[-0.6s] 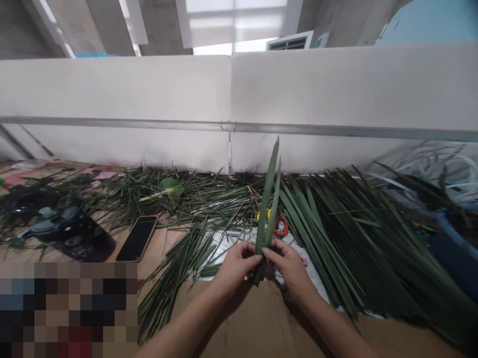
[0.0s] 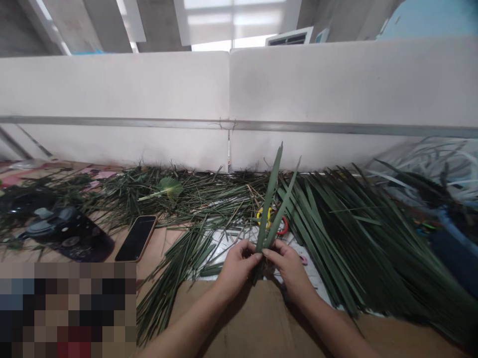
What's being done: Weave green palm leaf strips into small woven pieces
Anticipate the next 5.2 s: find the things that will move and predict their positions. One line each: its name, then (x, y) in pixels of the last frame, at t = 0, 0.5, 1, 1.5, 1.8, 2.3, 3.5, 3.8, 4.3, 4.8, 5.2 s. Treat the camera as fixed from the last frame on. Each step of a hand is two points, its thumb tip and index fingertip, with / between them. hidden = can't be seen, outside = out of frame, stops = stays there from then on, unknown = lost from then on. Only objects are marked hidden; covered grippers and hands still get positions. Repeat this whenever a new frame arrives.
green palm leaf strips: (270, 219) (272, 223) (271, 225) (272, 217) (263, 221) (263, 215) (262, 211) (259, 220) (253, 229) (248, 231) (251, 234)
left hand: (265, 256)/(256, 257) (266, 255)/(257, 256) (264, 252)/(259, 255) (265, 256)/(257, 254) (263, 252)/(255, 253) (263, 251)/(253, 253) (264, 254)/(258, 254) (250, 245)/(259, 233) (241, 236)/(238, 211) (233, 230)/(242, 218) (231, 224)/(235, 226)
right hand: (263, 250)/(261, 247) (263, 248)/(261, 245) (263, 247)/(264, 247) (262, 247)/(263, 247) (259, 249)/(265, 255) (258, 247)/(260, 251) (261, 247)/(261, 247) (259, 251)/(255, 243) (256, 255)/(257, 254) (256, 261)/(256, 260) (262, 259)/(262, 258)

